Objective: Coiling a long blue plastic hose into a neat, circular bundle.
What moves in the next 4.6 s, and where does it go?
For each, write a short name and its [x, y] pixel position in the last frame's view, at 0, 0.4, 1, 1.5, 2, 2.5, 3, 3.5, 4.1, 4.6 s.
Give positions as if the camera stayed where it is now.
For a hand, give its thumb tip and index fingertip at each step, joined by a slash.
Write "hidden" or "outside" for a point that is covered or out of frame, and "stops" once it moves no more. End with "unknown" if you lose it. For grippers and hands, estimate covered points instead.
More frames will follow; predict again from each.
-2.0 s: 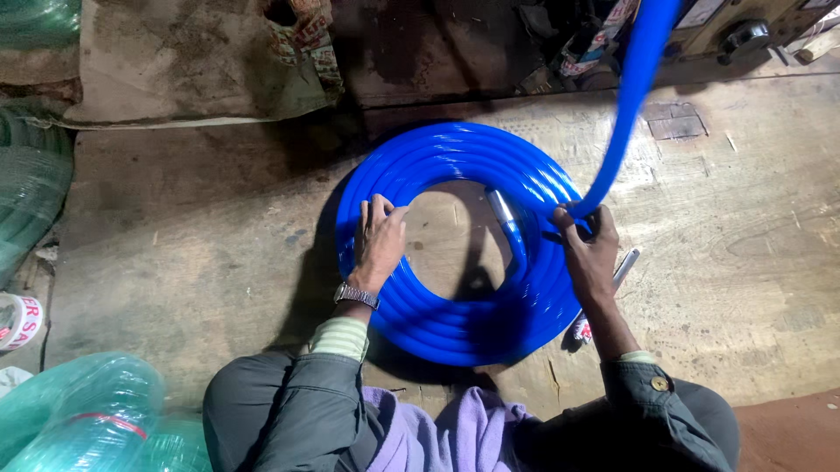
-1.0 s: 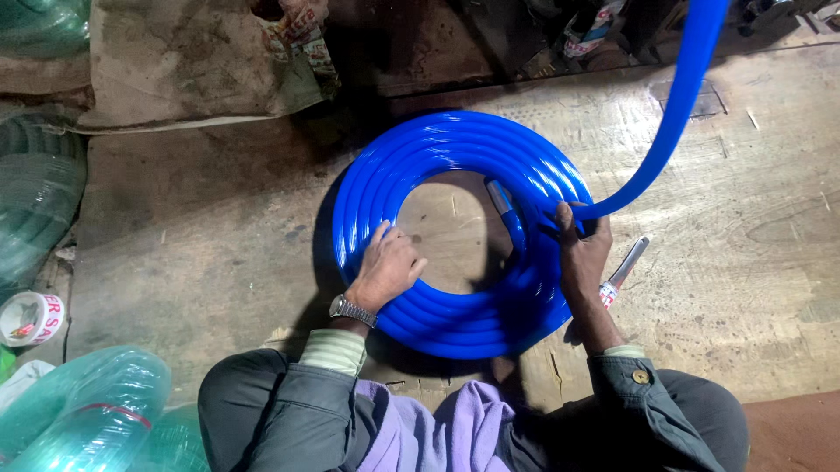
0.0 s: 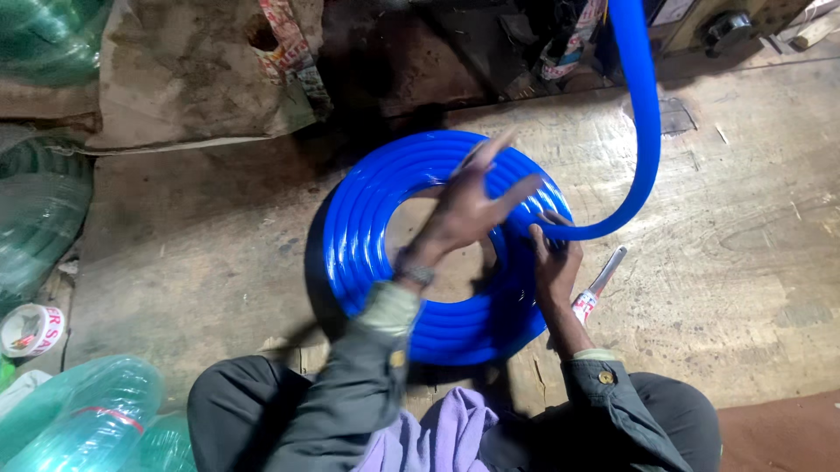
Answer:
left hand: [536, 182]/[515, 129] [667, 208]/[649, 193] [383, 228]/[403, 226] [386, 246]/[383, 261] [377, 235]/[376, 262] [375, 232]/[385, 257] [374, 236]/[385, 228] [374, 228]/[387, 222] [373, 229]/[364, 238] [366, 232]/[350, 216]
right hand: [530, 225]/[546, 213] [522, 234]/[530, 223] [530, 252]/[538, 227] [509, 246]/[526, 233] [507, 245]/[528, 238] [513, 249]/[532, 234] [514, 251]/[530, 234] [509, 253]/[527, 235] [485, 274]/[485, 263] [455, 323]/[455, 307]

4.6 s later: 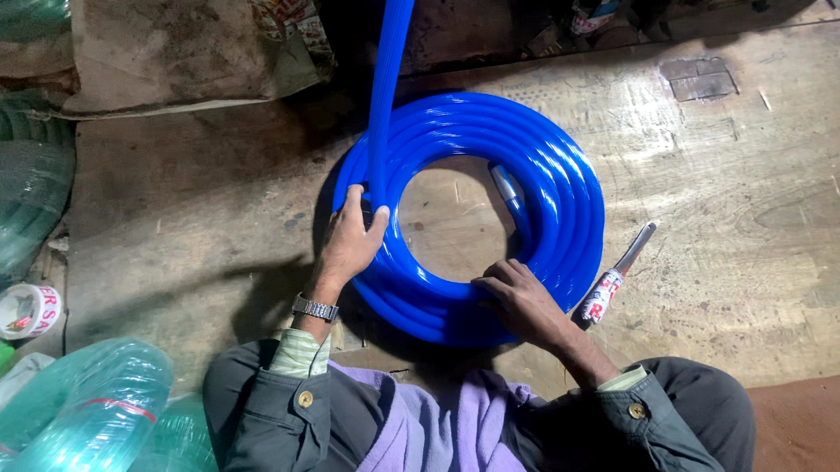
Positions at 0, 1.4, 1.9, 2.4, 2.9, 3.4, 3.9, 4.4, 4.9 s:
long blue plastic hose: [462, 136] [451, 142] [443, 144] [444, 148] [448, 147] [455, 145] stops
left hand: [385, 209]/[365, 190] [391, 205]/[377, 176] [394, 207]/[386, 177] [395, 209]/[395, 182] stops
right hand: [478, 305]/[478, 287] [426, 305]/[425, 271] [436, 77]/[450, 35] outside [602, 88]/[636, 63] [570, 131]/[606, 113] [570, 154]/[605, 142] [561, 167]/[594, 161] [564, 172]/[596, 171]

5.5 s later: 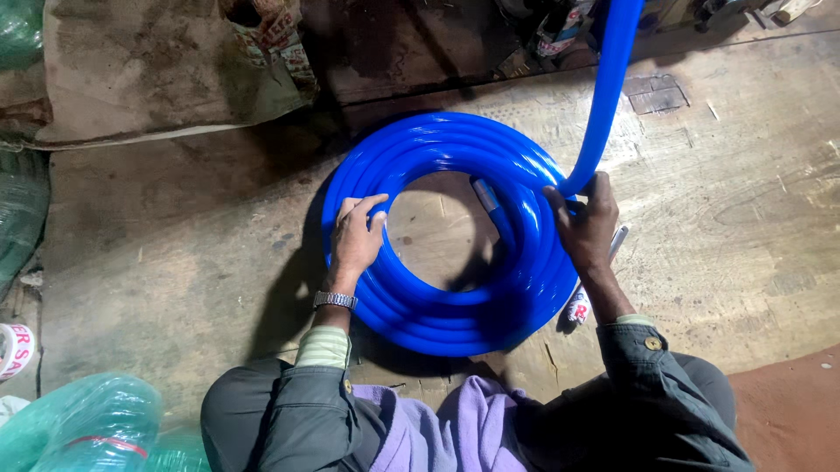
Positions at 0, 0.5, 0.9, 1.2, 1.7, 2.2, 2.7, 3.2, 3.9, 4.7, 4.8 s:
long blue plastic hose: [448, 152] [447, 153] [450, 154] [451, 153] [456, 151] [462, 159] stops
left hand: [381, 215]/[387, 195] [368, 208]/[378, 190] [370, 210]/[379, 190] [370, 212]/[377, 193] [390, 188]/[395, 171] [641, 165]/[599, 119] [636, 307]/[638, 266] [472, 268]/[481, 272] [481, 277]/[485, 301] [462, 281]/[473, 303] [457, 277]/[469, 297]
right hand: [545, 185]/[578, 185] [547, 204]/[566, 187] [581, 224]/[606, 193] [561, 238]/[579, 221] [541, 252]/[550, 238] [554, 260]/[544, 247] [566, 241]/[554, 228] [555, 226]/[562, 217] [542, 238]/[559, 227] [535, 256]/[549, 223] [538, 257]/[549, 224]

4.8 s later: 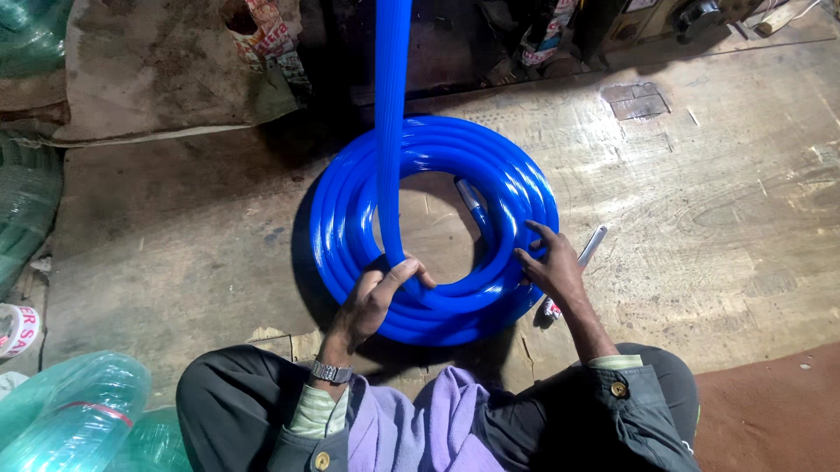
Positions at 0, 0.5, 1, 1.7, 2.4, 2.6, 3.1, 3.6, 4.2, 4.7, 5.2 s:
long blue plastic hose: [433, 153] [433, 152] [431, 153] [418, 158] [414, 162] [417, 160] [423, 157] [428, 152] [430, 151] [426, 152] [419, 154]
left hand: [416, 260]/[431, 281] [400, 261]/[405, 250] [397, 260]/[396, 255] [349, 223]/[345, 229] [353, 225]/[338, 220] [353, 217]/[328, 197] [350, 219]/[332, 197] [351, 219]/[334, 191] [350, 219]/[336, 181] [351, 220]/[354, 191] [352, 210]/[356, 192]
right hand: [511, 253]/[523, 222] [513, 252]/[528, 218] [505, 259]/[528, 219] [452, 313]/[447, 298] [450, 312]/[445, 302] [442, 313]/[436, 303] [432, 313]/[423, 307] [430, 307]/[416, 299] [431, 309]/[414, 296] [434, 310]/[415, 295] [425, 180]/[414, 160]

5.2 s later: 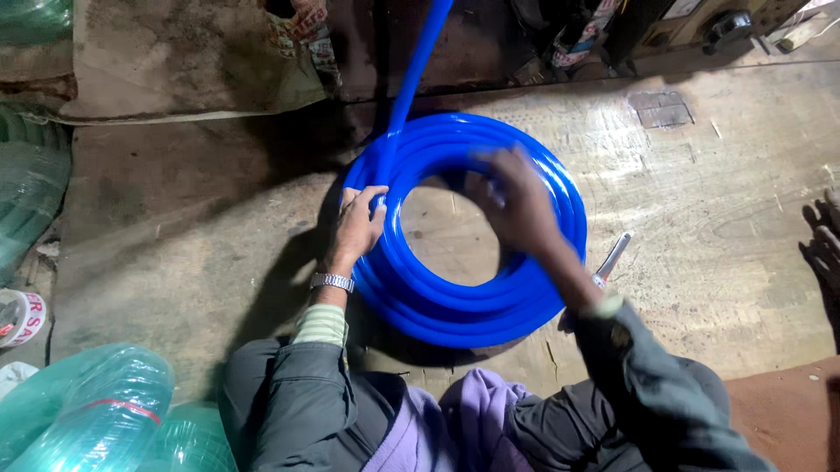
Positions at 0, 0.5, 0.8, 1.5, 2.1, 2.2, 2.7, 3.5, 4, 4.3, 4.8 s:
long blue plastic hose: [454, 152] [455, 146] [455, 147] [459, 149] [462, 148] [464, 148] [466, 149] [476, 149] stops
left hand: [382, 207]/[386, 188] [382, 201]/[387, 186] [383, 200]/[386, 181] [380, 200]/[388, 180] [381, 202]/[389, 182] [382, 203]/[390, 182] [382, 204]/[389, 181] [386, 214]/[389, 188] [386, 227]/[383, 198] stops
right hand: [476, 183]/[468, 162] outside [530, 21]/outside [597, 90]/[614, 76] [593, 106]/[608, 91] [592, 112]/[604, 96] [594, 134]/[603, 119] [572, 171]/[583, 157] [571, 187]/[585, 172] [572, 187]/[586, 172] [566, 202]/[577, 187]

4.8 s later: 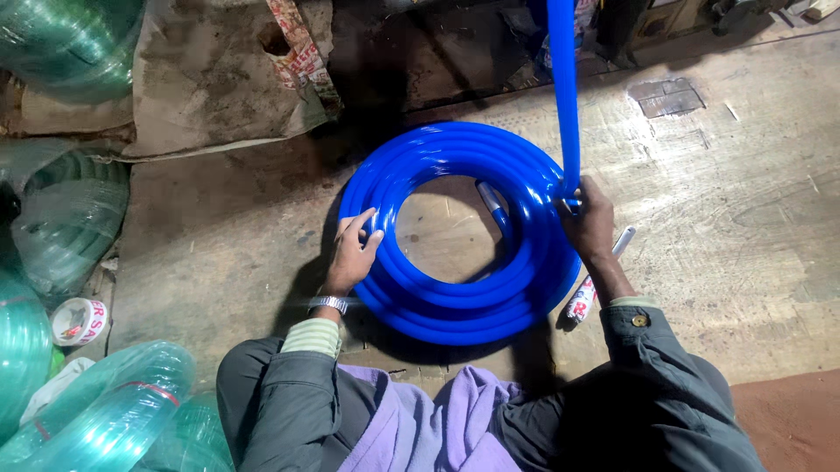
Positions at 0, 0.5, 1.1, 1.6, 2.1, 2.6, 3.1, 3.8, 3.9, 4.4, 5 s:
long blue plastic hose: [457, 157] [455, 159] [453, 159] [500, 175] [471, 164] [466, 165] [460, 166] stops
left hand: [379, 232]/[372, 209] [385, 250]/[371, 218] [427, 191]/[420, 161] [532, 106]/[491, 36] [481, 187]/[502, 157] [474, 243]/[507, 227] [470, 253]/[470, 282] [456, 259]/[449, 291] [454, 261]/[450, 289] [442, 266]/[439, 287] [433, 269]/[434, 284]
right hand: [554, 199]/[563, 183] [550, 206]/[567, 182] [562, 254]/[570, 229] [555, 264]/[540, 245] [559, 228]/[569, 221] [546, 237]/[565, 228] [568, 221]/[582, 207] [548, 242]/[565, 222] [549, 243]/[563, 220] [551, 252]/[556, 220] [544, 264]/[557, 223]

